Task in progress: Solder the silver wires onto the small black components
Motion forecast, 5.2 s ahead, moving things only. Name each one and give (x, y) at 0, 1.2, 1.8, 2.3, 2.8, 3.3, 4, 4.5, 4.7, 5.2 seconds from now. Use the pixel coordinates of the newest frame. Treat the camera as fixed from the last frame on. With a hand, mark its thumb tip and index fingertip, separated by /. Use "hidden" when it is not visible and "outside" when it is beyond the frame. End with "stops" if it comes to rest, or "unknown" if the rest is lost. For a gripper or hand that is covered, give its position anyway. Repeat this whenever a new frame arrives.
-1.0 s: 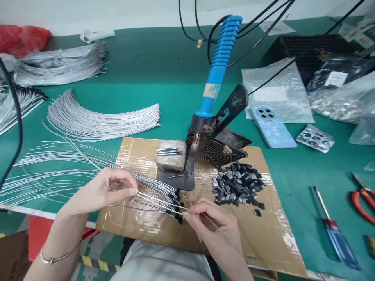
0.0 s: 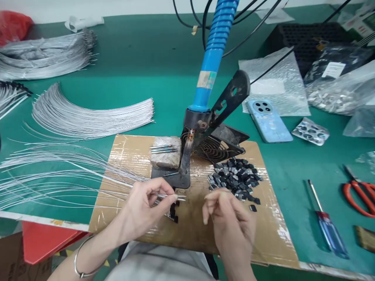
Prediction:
small bunch of silver wires: (105, 177) (106, 180) (106, 182) (106, 183) (105, 186) stops
thin solder wire: hidden (209, 210) (210, 209) (210, 209) (208, 210) (208, 209) (209, 208) (209, 208) (207, 208) (228, 217)
right hand: (220, 195)/(204, 202) (184, 198)/(179, 198) (188, 198)/(180, 199) (186, 195)/(181, 202) (187, 192)/(180, 195) (183, 196)/(180, 197) (185, 196)/(183, 202) (186, 195)/(183, 200) (186, 195)/(182, 199) (206, 192)/(189, 194)

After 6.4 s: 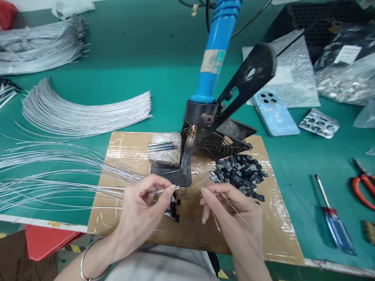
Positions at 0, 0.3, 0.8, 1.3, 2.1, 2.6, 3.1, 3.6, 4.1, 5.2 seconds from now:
small bunch of silver wires: (100, 188) (101, 188) (102, 188) (103, 187) (102, 187) (102, 187) (103, 186) (104, 184) (104, 180) (105, 179)
thin solder wire: (236, 211) (226, 207) (218, 207) (218, 207) (222, 212) (221, 216) (216, 226) (216, 225) (215, 223) (215, 214)
small black component: (203, 194) (192, 192) (184, 191) (184, 192) (183, 189) (184, 186) (184, 186) (184, 184) (183, 183) (183, 179)
left hand: (170, 187)/(171, 193) (173, 191)/(174, 197) (178, 191)/(176, 198) (179, 192)/(178, 201) (178, 189)/(176, 197) (177, 186)/(176, 193) (178, 186)/(178, 192) (179, 184)/(179, 191) (176, 183)/(177, 191) (176, 178)/(178, 185)
right hand: (202, 188)/(204, 194) (194, 185)/(193, 188) (187, 186)/(186, 192) (188, 187)/(186, 193) (211, 187)/(190, 180) (212, 194)/(211, 211) (200, 200)/(201, 215) (198, 200)/(200, 213) (198, 199)/(200, 213) (195, 191)/(199, 204)

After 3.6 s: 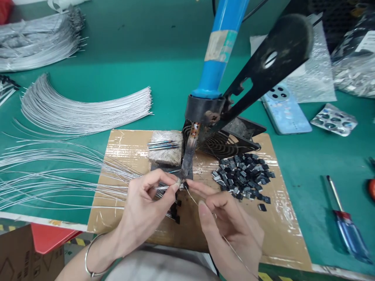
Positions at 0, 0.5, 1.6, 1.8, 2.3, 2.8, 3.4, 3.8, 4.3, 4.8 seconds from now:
small bunch of silver wires: (101, 186) (101, 181) (101, 180) (101, 181) (100, 179) (99, 179) (97, 178) stops
thin solder wire: (218, 230) (218, 228) (217, 218) (218, 218) (220, 219) (220, 218) (219, 218) stops
left hand: (179, 185)/(180, 193) (177, 184)/(177, 192) (176, 179)/(179, 186) stops
right hand: (199, 203)/(202, 217) (200, 201)/(201, 216) (196, 193)/(201, 208) (198, 193)/(203, 208) (199, 193)/(204, 209) (198, 193)/(203, 209) (200, 193)/(203, 209) (198, 194)/(201, 209) (197, 195)/(202, 210) (195, 196)/(200, 208)

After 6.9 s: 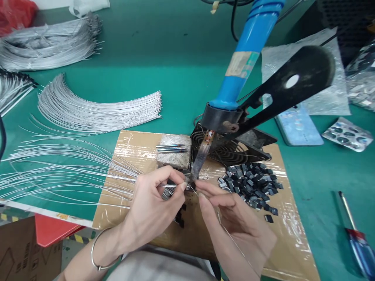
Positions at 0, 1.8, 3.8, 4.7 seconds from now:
left hand: (185, 185)/(186, 193) (185, 186)/(185, 193) (183, 188)/(184, 195) (124, 132)/(128, 127)

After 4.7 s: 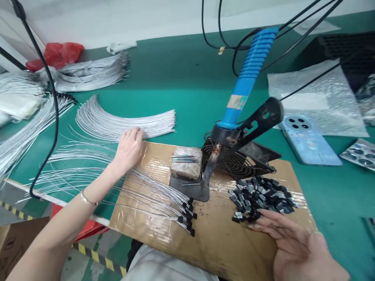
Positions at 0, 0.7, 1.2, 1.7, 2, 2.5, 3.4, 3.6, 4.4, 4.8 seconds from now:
thin solder wire: hidden hidden hidden hidden (220, 234) (223, 237) (228, 239) (228, 238) (229, 232) (229, 230)
small bunch of silver wires: hidden (115, 140) (110, 138) (121, 173) (124, 184) (125, 185) (128, 185) stops
left hand: (143, 142)/(147, 138) (135, 130)/(135, 133) (131, 127)/(132, 132) (136, 187)/(130, 192) (146, 197)/(139, 203) (148, 199)/(140, 205) (195, 213)/(189, 225) (195, 212)/(188, 222) (194, 210)/(191, 219) (193, 211)/(192, 222)
right hand: (305, 223)/(267, 218) (286, 217)/(265, 222) unknown

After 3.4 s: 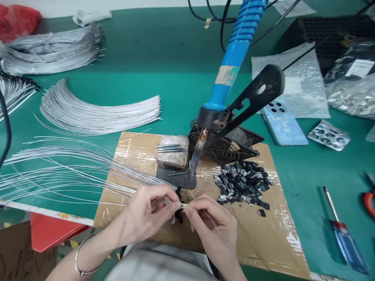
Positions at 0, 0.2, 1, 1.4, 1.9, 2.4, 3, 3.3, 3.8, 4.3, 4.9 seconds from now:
thin solder wire: (213, 223) (213, 223) (214, 217) stops
left hand: (181, 204)/(176, 215) (182, 202)/(175, 213) (181, 200)/(178, 209) (179, 201)/(179, 212) (177, 199)/(179, 210) (178, 196)/(178, 207) (178, 195)/(178, 207) (176, 196)/(177, 207) (176, 199)/(178, 210) (177, 199)/(179, 210) (177, 196)/(179, 208)
right hand: (185, 205)/(186, 219) (191, 203)/(184, 212) (188, 204)/(184, 202) (190, 203)/(186, 207) (190, 200)/(185, 204) (191, 197)/(184, 199) (187, 199)/(183, 199) (187, 199)/(183, 199) (189, 200)/(183, 202) (190, 201)/(186, 207) (190, 199)/(185, 201)

